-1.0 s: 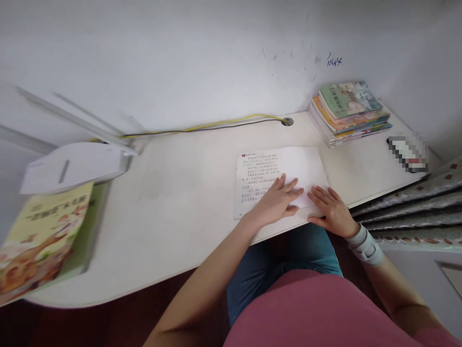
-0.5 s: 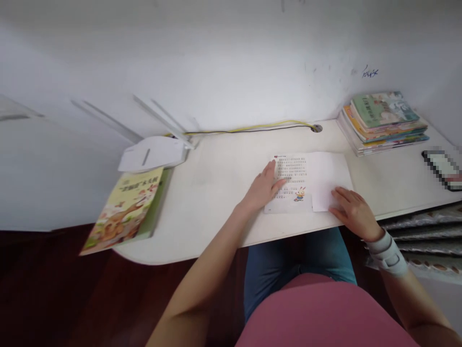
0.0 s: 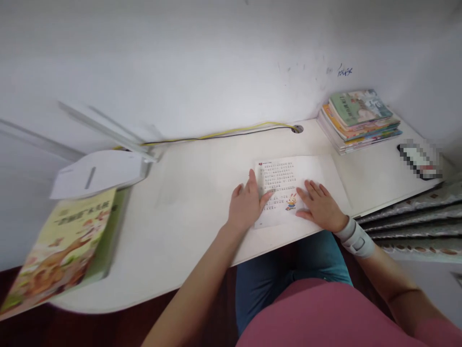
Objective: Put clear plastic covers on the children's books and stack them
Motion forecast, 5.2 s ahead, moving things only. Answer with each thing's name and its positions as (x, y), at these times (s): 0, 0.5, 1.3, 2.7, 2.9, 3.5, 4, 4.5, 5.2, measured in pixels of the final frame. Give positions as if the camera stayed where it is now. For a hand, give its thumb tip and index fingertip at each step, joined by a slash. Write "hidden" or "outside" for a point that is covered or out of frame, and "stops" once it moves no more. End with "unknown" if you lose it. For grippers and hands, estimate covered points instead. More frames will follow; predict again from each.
light blue children's book: (296, 190) (296, 188) (291, 190) (305, 192) (305, 190) (310, 185) (311, 187) (315, 185) (312, 188)
left hand: (270, 191)/(251, 170) (270, 193)/(260, 178) (257, 183)/(268, 164) (283, 208)/(259, 182) (286, 210)/(265, 183) (288, 207)/(280, 185) (286, 206)/(272, 187) (285, 209)/(278, 194) (289, 213)/(282, 191)
right hand: (295, 213)/(298, 189) (301, 208)/(304, 187) (304, 208)/(301, 193) (296, 229)/(282, 211) (293, 219)/(284, 214) (298, 227)/(293, 205) (274, 188)/(273, 177) (286, 187)/(279, 175) (281, 181)/(272, 169)

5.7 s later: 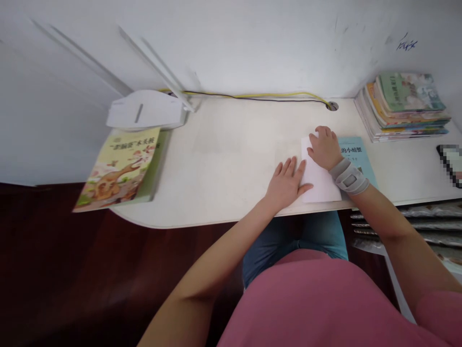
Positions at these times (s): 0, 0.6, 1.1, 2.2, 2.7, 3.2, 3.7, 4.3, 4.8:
left hand: (312, 186)/(304, 161) (312, 186)/(302, 161) (285, 171)/(285, 159) (276, 150)/(292, 143) (281, 149)/(294, 142) (252, 160)/(259, 161) (293, 192)/(286, 173) (284, 193)/(278, 175) (284, 193)/(277, 176)
right hand: (309, 146)/(309, 140) (308, 150)/(309, 144) (307, 150)/(307, 144) (308, 150)/(301, 149) (308, 150)/(302, 150) (307, 150)/(301, 149) (310, 172)/(312, 153) (304, 176)/(308, 159) (301, 176)/(305, 160)

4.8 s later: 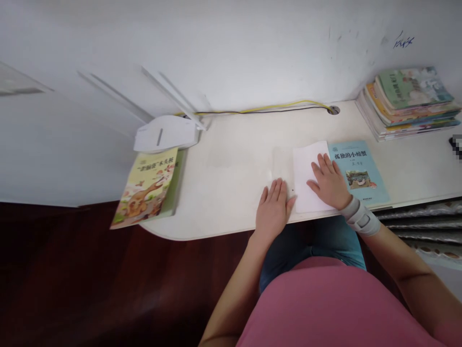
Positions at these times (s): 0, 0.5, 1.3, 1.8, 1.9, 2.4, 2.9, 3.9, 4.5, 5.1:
light blue children's book: (338, 175) (335, 176) (330, 176) (333, 177) (333, 178) (334, 178) (332, 173) (330, 164) (319, 166) (315, 167)
clear plastic book cover: (326, 177) (324, 177) (321, 177) (325, 178) (325, 179) (325, 178) (320, 179) (328, 160) (317, 161) (314, 165)
left hand: (293, 199)/(285, 183) (294, 201)/(283, 182) (294, 204)/(281, 183) (290, 207)/(285, 189) (290, 207)/(286, 188) (275, 199)/(268, 178) (306, 194)/(296, 160) (307, 134)/(304, 140) (287, 141)/(288, 139) (322, 161)/(317, 146)
right hand: (308, 181)/(311, 165) (329, 167)/(324, 144) (317, 187)/(313, 158) (317, 179)/(316, 155) (317, 180)/(315, 156) (306, 186)/(310, 166) (328, 202)/(319, 183) (360, 138)/(358, 131) (338, 139)/(333, 133) (318, 145)/(313, 134)

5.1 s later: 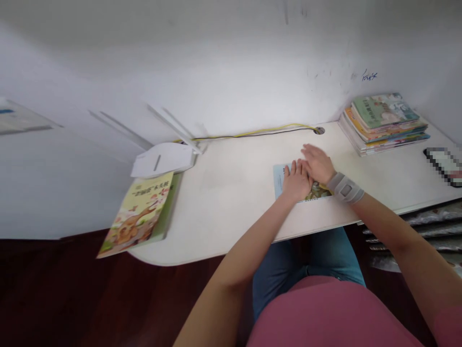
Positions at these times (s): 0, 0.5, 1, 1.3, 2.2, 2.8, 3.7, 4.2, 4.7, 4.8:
light blue children's book: (305, 182) (306, 182) (307, 180) (306, 180) (306, 177) (305, 181) (302, 181) (372, 116) (387, 103) (386, 105)
clear plastic book cover: (305, 180) (306, 181) (307, 179) (306, 179) (306, 176) (305, 181) (302, 181) (372, 116) (387, 103) (386, 105)
left hand: (311, 176)/(306, 162) (299, 174)/(294, 162) (289, 175)/(278, 163) (282, 172)/(274, 165) (279, 162)/(275, 165) (280, 166)/(276, 165) (282, 182)/(279, 183) (329, 134)/(329, 131) (366, 111)/(364, 110) (359, 114)/(354, 108)
right hand: (306, 162)/(301, 152) (304, 173)/(306, 160) (312, 175)/(311, 161) (312, 172)/(311, 161) (332, 152)/(335, 159) (324, 157)/(329, 157) (316, 169)/(314, 165) (341, 163)/(338, 165) (335, 163)/(332, 166) (334, 162)/(331, 166)

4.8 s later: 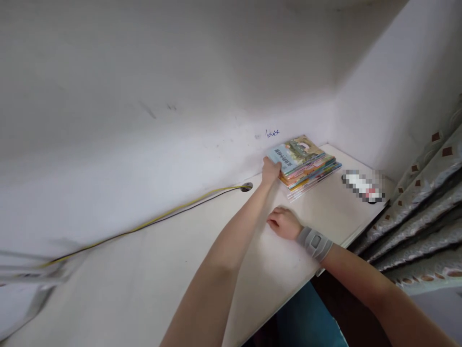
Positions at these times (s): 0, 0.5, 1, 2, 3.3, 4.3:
light blue children's book: (295, 153) (294, 156) (288, 160) stops
yellow children's book: outside outside outside outside outside (160, 309)
clear plastic book cover: (295, 153) (294, 156) (288, 160) stops
clear plastic book cover: hidden hidden (153, 281) (185, 264) (215, 292) (215, 292)
left hand: (280, 163)/(276, 159) (273, 164)/(265, 160) (148, 285)/(152, 273) (142, 312)/(149, 278) outside (129, 312)/(147, 295)
right hand: (269, 221)/(268, 225) (273, 221)/(271, 225) (274, 228)/(272, 229) (198, 316)/(208, 262) (277, 237)/(277, 220) (269, 261)/(265, 241)

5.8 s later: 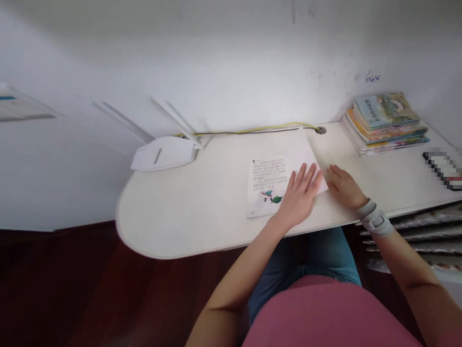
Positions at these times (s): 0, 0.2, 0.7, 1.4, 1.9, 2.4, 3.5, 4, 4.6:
yellow children's book: (286, 180) (291, 179) (288, 182) (292, 187) (293, 189) (295, 184) (298, 176) (299, 179) (301, 174)
left hand: (311, 193)/(322, 172) (317, 194)/(329, 183) (320, 196)/(325, 187) (323, 200)/(328, 191) (327, 204)/(332, 196) (315, 164)/(308, 157) (323, 202)/(315, 176) (323, 206)/(320, 178) (316, 213)/(320, 187)

